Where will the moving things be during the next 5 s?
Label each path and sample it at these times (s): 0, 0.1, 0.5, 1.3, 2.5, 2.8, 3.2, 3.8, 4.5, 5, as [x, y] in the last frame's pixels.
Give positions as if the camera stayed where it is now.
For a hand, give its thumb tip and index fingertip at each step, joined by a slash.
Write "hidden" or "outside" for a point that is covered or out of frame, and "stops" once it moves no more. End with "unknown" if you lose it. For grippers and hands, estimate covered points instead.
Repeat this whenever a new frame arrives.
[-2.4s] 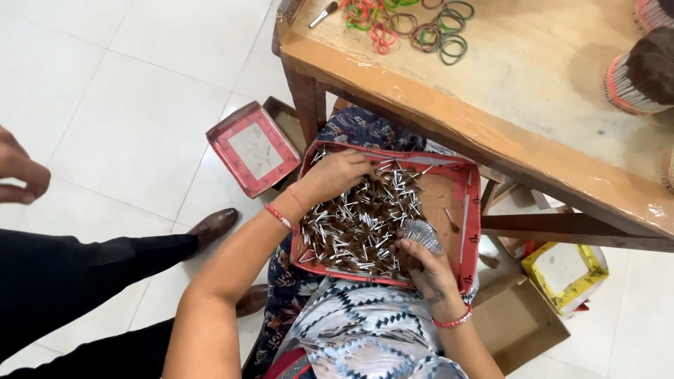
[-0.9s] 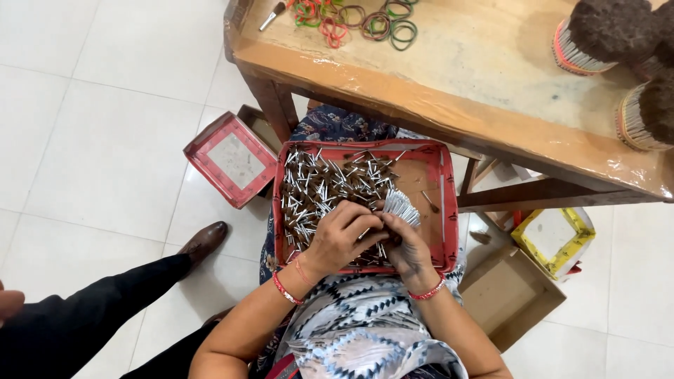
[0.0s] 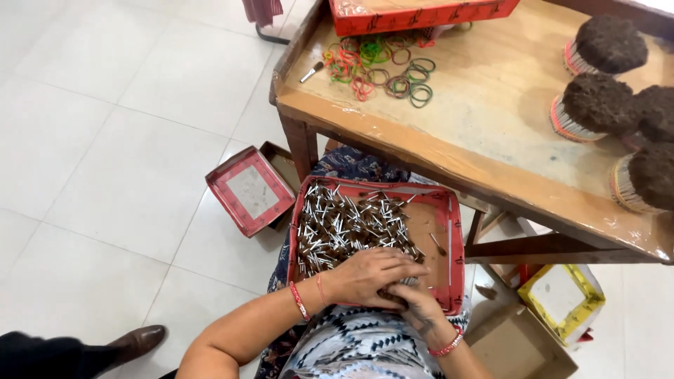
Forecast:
large bundle of brush heads: [402, 286] [404, 287] [408, 268] [457, 227] [433, 247] [441, 243] [443, 253] [428, 270] [413, 273] [387, 225]
left hand: [400, 306]/[420, 274] [400, 306]/[416, 277] [409, 273]/[431, 244] [417, 208]/[424, 196] [435, 280]/[420, 213] [407, 251]/[414, 216] [412, 277]/[439, 226] [415, 286]/[452, 252] [402, 293]/[422, 263] [397, 229]/[399, 214]
right hand: [392, 285]/[394, 261] [392, 288]/[392, 266] [392, 276]/[409, 248] [433, 242]/[450, 204] [409, 251]/[441, 227] [412, 245]/[439, 224] [418, 269]/[431, 236] [404, 275]/[413, 242] [394, 274]/[395, 249] [387, 273]/[418, 234]

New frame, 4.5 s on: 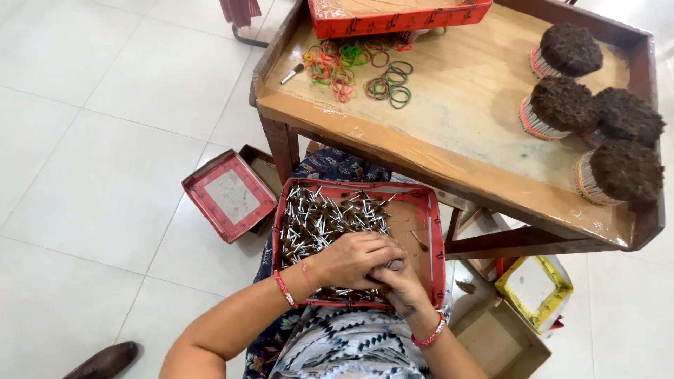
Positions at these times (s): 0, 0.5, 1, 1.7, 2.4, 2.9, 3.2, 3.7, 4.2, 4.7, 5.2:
large bundle of brush heads: [393, 266] [368, 220] [457, 131] [443, 134] [440, 131] [437, 125] [439, 124] [444, 135] [445, 134] [447, 129] [439, 126]
left hand: [382, 285]/[401, 255] [377, 223]/[379, 209] [450, 132]/[446, 115] [426, 149]/[431, 118] [423, 154]/[430, 116] [426, 148]/[426, 113] [426, 149]/[427, 111] [488, 115]/[489, 90] [480, 121]/[476, 105] [453, 149]/[465, 109] [409, 118]/[427, 99]
right hand: [375, 269]/[376, 245] [368, 267]/[397, 228] [442, 153]/[453, 126] [437, 152]/[454, 128] [439, 155]/[453, 133] [439, 148]/[452, 130] [438, 151]/[453, 134] [473, 143]/[471, 134] [491, 146]/[482, 133] [487, 147]/[480, 136] [419, 145]/[467, 88]

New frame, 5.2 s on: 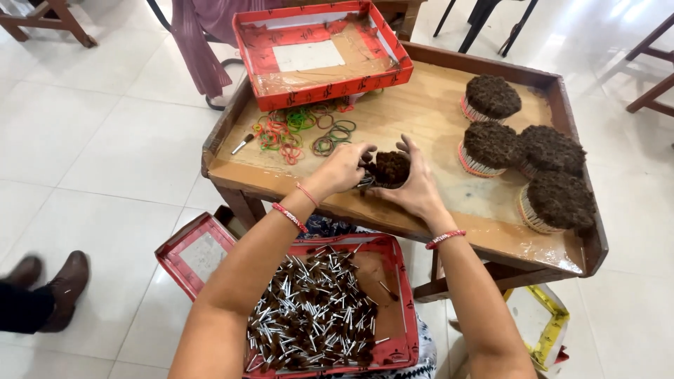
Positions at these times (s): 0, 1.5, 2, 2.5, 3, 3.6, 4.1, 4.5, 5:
large bundle of brush heads: [391, 169] [385, 214] [334, 271] [338, 300] [344, 305] [350, 310] [350, 295] [348, 307] [355, 308]
left hand: [361, 166]/[376, 146] [383, 218]/[377, 189] [314, 255]/[326, 249] [333, 286]/[338, 284] [334, 298]/[348, 289] [336, 317]/[348, 296] [321, 309]/[336, 295] [319, 295]/[322, 277] [345, 339]/[362, 286]
right hand: [373, 191]/[407, 135] [396, 198]/[397, 194] [328, 258]/[329, 254] [342, 301]/[328, 290] [336, 314]/[334, 291] [342, 313]/[337, 293] [342, 309]/[338, 287] [337, 325]/[332, 298] [341, 317]/[340, 293]

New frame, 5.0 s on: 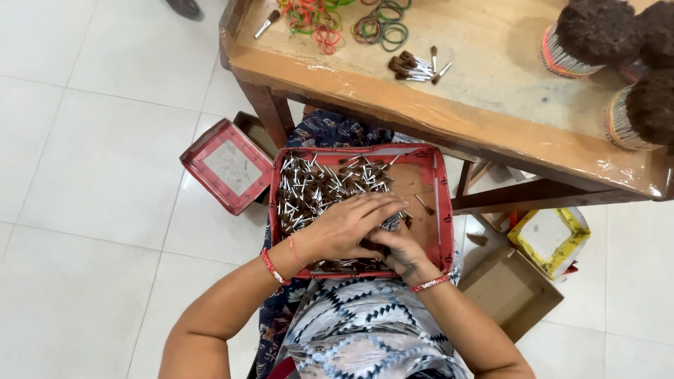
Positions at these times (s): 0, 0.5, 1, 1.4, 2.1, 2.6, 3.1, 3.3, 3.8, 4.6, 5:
large bundle of brush heads: [386, 224] [398, 211] [429, 191] [424, 169] [400, 203] [407, 205] [444, 195] [444, 188] [473, 181] [417, 219] [397, 236]
small bunch of brush heads: [410, 67] [410, 67] [426, 64] [416, 135] hidden hidden hidden hidden hidden hidden hidden
single brush head: [434, 58] [434, 58] [434, 58] [434, 58] [434, 58] [434, 58] [431, 48] [453, 62] [469, 105] hidden hidden
single brush head: [441, 73] [441, 73] [441, 73] [441, 73] [441, 73] [441, 73] [441, 73] [441, 73] [473, 109] hidden hidden
left hand: [380, 256]/[403, 204] [402, 172]/[414, 134] [408, 68]/[412, 62] [402, 144]/[403, 135] [398, 230]/[427, 175] [428, 171]/[443, 141] [426, 53]/[427, 43] [454, 66]/[443, 57] [464, 113]/[466, 103] [409, 239]/[448, 204] [402, 248]/[421, 224]
right hand: [370, 232]/[369, 208] [386, 223]/[384, 208] [416, 194]/[417, 182] [418, 166]/[414, 158] [387, 207]/[386, 187] [394, 217]/[394, 197] [426, 203]/[429, 185] [431, 192]/[433, 178] [462, 178]/[463, 169] [398, 215]/[403, 187] [389, 229]/[384, 215]

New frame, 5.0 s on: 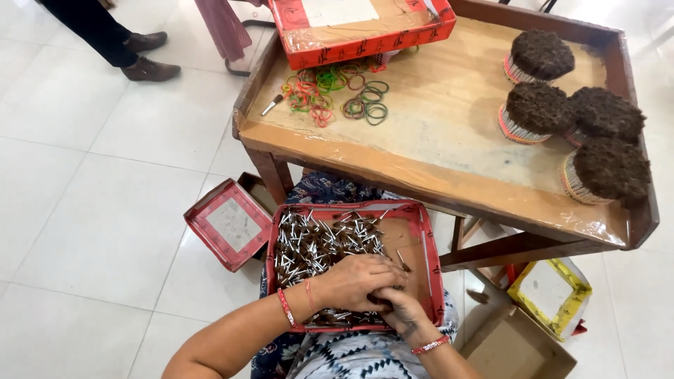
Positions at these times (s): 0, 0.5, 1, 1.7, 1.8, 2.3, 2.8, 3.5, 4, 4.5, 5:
large bundle of brush heads: [383, 297] [404, 257] [438, 224] [436, 251] [421, 248] [401, 260] [426, 250] [412, 259] [399, 269] [408, 268] [438, 165]
dark green rubber band: [373, 95] [373, 95] [379, 109] [352, 237] [351, 248] [401, 241] hidden hidden hidden hidden hidden
left hand: [385, 307]/[401, 284] [377, 138]/[382, 130] [378, 128]/[385, 121] [350, 235]/[355, 233] [341, 240]/[349, 237] [410, 298]/[410, 234] [393, 266]/[395, 234] [396, 291]/[422, 235] [394, 302]/[414, 256] [399, 294]/[427, 259] [426, 201]/[455, 149]
right hand: [378, 291]/[373, 277] [386, 268]/[393, 245] [415, 228]/[430, 201] [415, 266]/[421, 228] [404, 264]/[408, 228] [387, 263]/[410, 234] [398, 253]/[425, 235] [391, 273]/[402, 241] [388, 274]/[398, 243] [400, 265]/[403, 237] [430, 185]/[427, 153]

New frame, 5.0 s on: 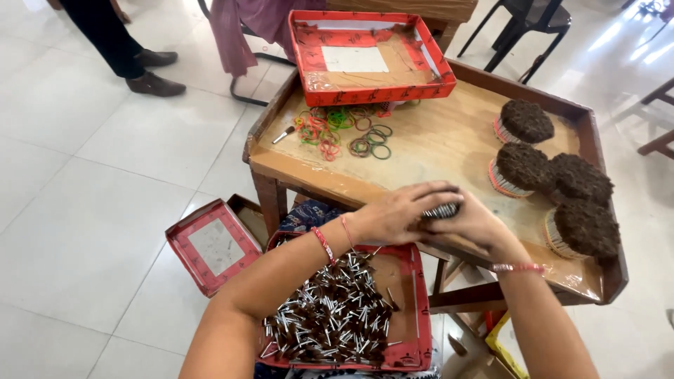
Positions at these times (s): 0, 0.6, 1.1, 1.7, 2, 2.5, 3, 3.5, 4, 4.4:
large bundle of brush heads: [439, 210] [423, 181] [440, 195] [427, 183] [422, 184] [430, 185] stops
left hand: [427, 242]/[458, 197] [416, 200]/[417, 160] [458, 184]/[443, 184] [426, 199]/[429, 176] [426, 205]/[434, 176] [437, 199]/[444, 168] [403, 178]/[413, 162] [407, 182]/[407, 174] [414, 192]/[416, 179] [415, 192]/[418, 174]
right hand: [429, 226]/[427, 196] [438, 209]/[433, 167] [457, 202]/[461, 189] [459, 202]/[462, 191] [458, 201]/[460, 191] [450, 203]/[455, 188] [417, 202]/[438, 169] [417, 209]/[442, 171] [421, 208]/[438, 174] [417, 206]/[432, 174]

